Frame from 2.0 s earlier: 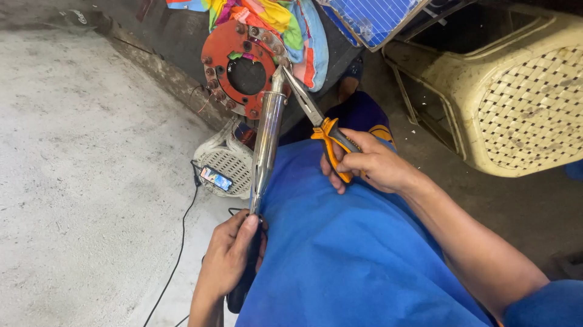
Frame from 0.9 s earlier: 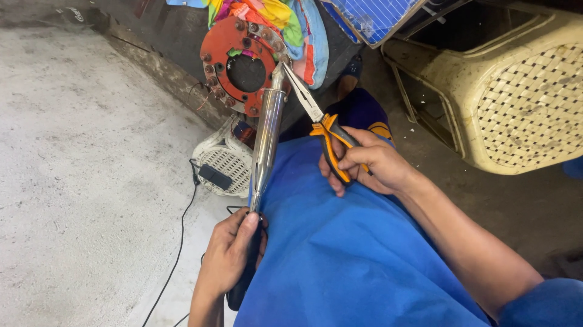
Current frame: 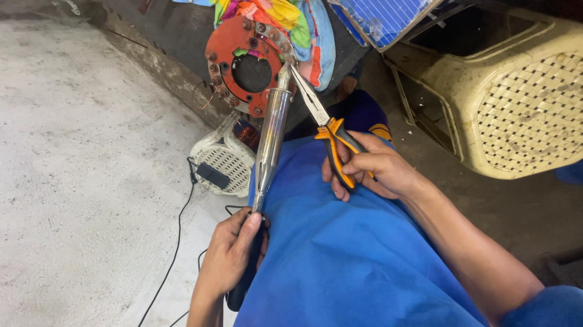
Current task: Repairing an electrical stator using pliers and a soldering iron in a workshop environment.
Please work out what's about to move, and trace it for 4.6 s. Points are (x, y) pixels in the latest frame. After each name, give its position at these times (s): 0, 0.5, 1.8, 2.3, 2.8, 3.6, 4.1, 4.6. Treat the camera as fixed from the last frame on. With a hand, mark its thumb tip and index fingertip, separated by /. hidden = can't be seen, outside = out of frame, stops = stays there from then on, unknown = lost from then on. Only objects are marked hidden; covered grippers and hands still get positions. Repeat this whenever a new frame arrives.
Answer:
large soldering iron with black handle: (264, 176) (263, 175) (264, 176) (264, 176) (263, 174) (263, 176) (271, 182) (210, 169)
orange and black long-nose pliers: (330, 130) (330, 127) (338, 122) (338, 122) (336, 122) (366, 106) (358, 101) (358, 86)
left hand: (259, 212)/(267, 231) (258, 211)/(267, 231) (259, 211)/(268, 232) (260, 211)/(265, 234) (259, 210)/(264, 232) (258, 212)/(265, 232) (263, 223)/(261, 247) (206, 210)/(228, 219)
right hand: (346, 171)/(339, 160) (350, 170)/(329, 153) (361, 162)/(346, 160) (364, 161)/(354, 157) (361, 161)/(351, 153) (371, 158)/(370, 149) (363, 143)/(359, 132) (364, 128)/(362, 117)

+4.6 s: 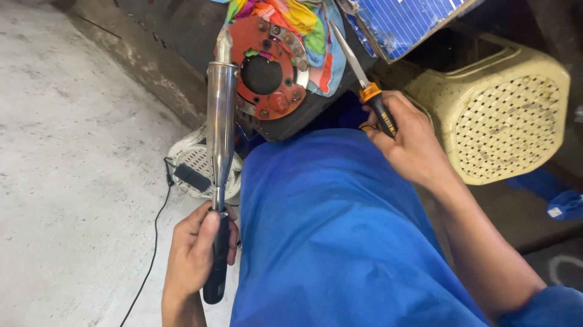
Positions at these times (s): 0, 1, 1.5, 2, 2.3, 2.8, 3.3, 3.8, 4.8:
large soldering iron with black handle: (220, 168) (173, 142) (218, 156) (276, 171) (281, 174) (292, 170) (297, 170) (294, 170) (292, 168)
orange and black long-nose pliers: (370, 92) (357, 158) (356, 117) (366, 101) (371, 93) (370, 91) (364, 90) (364, 87) (359, 91)
left hand: (217, 211)/(237, 220) (155, 170)/(149, 194) (205, 190)/(201, 216) (271, 207)/(285, 248) (280, 211)/(297, 237) (291, 205)/(312, 229) (303, 206)/(316, 236) (298, 206)/(312, 243) (294, 205)/(302, 239)
right hand: (373, 132)/(372, 122) (339, 202)/(345, 178) (359, 161)/(344, 141) (387, 125)/(366, 127) (393, 114)/(367, 117) (394, 107)/(365, 114) (389, 106)/(362, 112) (390, 102)/(366, 112) (377, 112)/(354, 114)

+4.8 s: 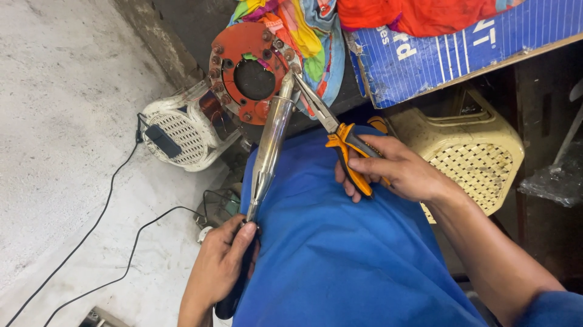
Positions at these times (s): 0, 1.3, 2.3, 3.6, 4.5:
large soldering iron with black handle: (261, 184) (269, 185) (273, 189) (287, 183) (284, 185)
left hand: (253, 221)/(251, 253) (263, 223)/(263, 249) (272, 228)/(276, 263) (289, 221)/(294, 244) (286, 225)/(291, 231)
right hand: (349, 162)/(330, 154) (349, 160)/(338, 162) (361, 156)/(347, 162) (362, 151)/(349, 156) (360, 148)/(340, 145)

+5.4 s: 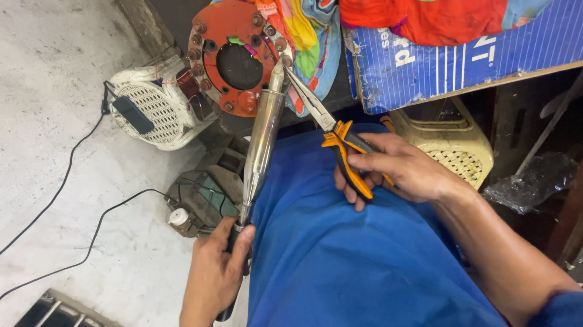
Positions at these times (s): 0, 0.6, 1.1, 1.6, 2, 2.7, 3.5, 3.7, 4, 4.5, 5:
large soldering iron with black handle: (251, 184) (253, 185) (254, 184) (254, 183) (234, 184) (112, 160) (21, 107) (3, 106) (12, 113) (97, 157) (164, 176)
orange and black long-nose pliers: (336, 134) (341, 130) (340, 133) (355, 147) (369, 120) (312, 115) (284, 113) (281, 114) (247, 122) (243, 171) (263, 182)
red ring-shaped stator plate: (240, 60) (240, 60) (240, 60) (240, 60) (240, 60) (240, 60) (222, 59) (224, 59) (217, 65) stops
left hand: (252, 228)/(248, 229) (253, 228)/(251, 229) (255, 227)/(255, 235) (253, 229)/(256, 231) (231, 228)/(239, 244) (95, 205)/(95, 223) outside/(13, 169) outside outside (74, 187)/(73, 196) (150, 207)/(145, 220)
right hand: (347, 159)/(339, 165) (356, 150)/(348, 157) (358, 153)/(349, 158) (378, 176)/(342, 169) (365, 152)/(353, 136) (276, 125)/(289, 129) (252, 104)/(262, 120) (248, 104)/(263, 119) (214, 119)/(227, 125) (222, 203)/(234, 175) (255, 218)/(257, 205)

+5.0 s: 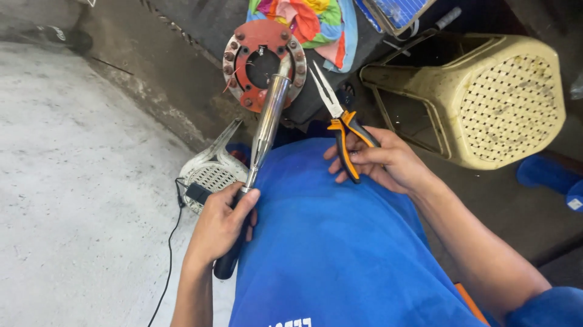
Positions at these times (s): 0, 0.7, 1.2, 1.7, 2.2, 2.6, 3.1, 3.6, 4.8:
large soldering iron with black handle: (258, 159) (279, 160) (272, 158) (266, 157) (260, 155) (257, 154) (257, 157) (259, 154) (267, 156)
orange and black long-nose pliers: (342, 121) (348, 108) (341, 107) (336, 113) (338, 112) (328, 117) (329, 118) (333, 119) (334, 114)
left hand: (257, 191)/(257, 209) (282, 191)/(287, 210) (273, 192)/(275, 210) (262, 193)/(262, 210) (256, 189)/(255, 206) (257, 185)/(253, 205) (254, 187)/(250, 206) (256, 187)/(252, 209) (267, 188)/(264, 207)
right hand: (351, 159)/(347, 148) (362, 142)/(357, 133) (354, 142)/(351, 134) (341, 148)/(343, 141) (350, 146)/(349, 136) (333, 152)/(335, 144) (325, 155)/(337, 148) (330, 156)/(340, 148) (338, 149)/(343, 143)

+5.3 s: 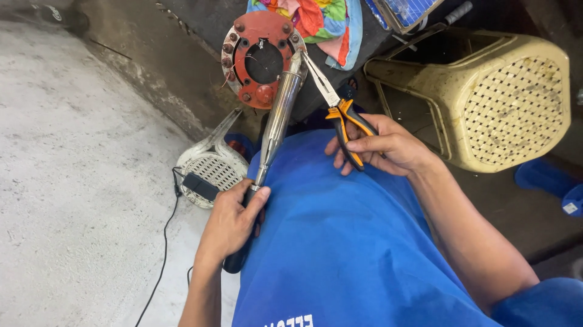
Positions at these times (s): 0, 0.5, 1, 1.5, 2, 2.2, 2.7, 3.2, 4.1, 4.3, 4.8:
large soldering iron with black handle: (269, 154) (270, 155) (265, 152) (267, 150) (256, 145) (254, 144) (251, 144) (240, 140) (248, 145) stops
left hand: (267, 189)/(265, 206) (269, 190)/(267, 203) (263, 187)/(265, 202) (265, 186)/(263, 199) (252, 181)/(233, 167) (250, 178)/(231, 166) (244, 177)/(232, 208) (230, 171)/(212, 195) (247, 179)/(230, 175) (248, 180)/(228, 171) (247, 183)/(223, 170)
right hand: (346, 146)/(349, 140) (342, 147)/(346, 140) (341, 150)/(345, 143) (339, 148)/(343, 141) (335, 150)/(338, 142) (333, 152)/(338, 144) (331, 152)/(335, 145) (330, 152)/(340, 146) (333, 149)/(332, 137) (336, 148)/(332, 136) (334, 141)/(352, 138)

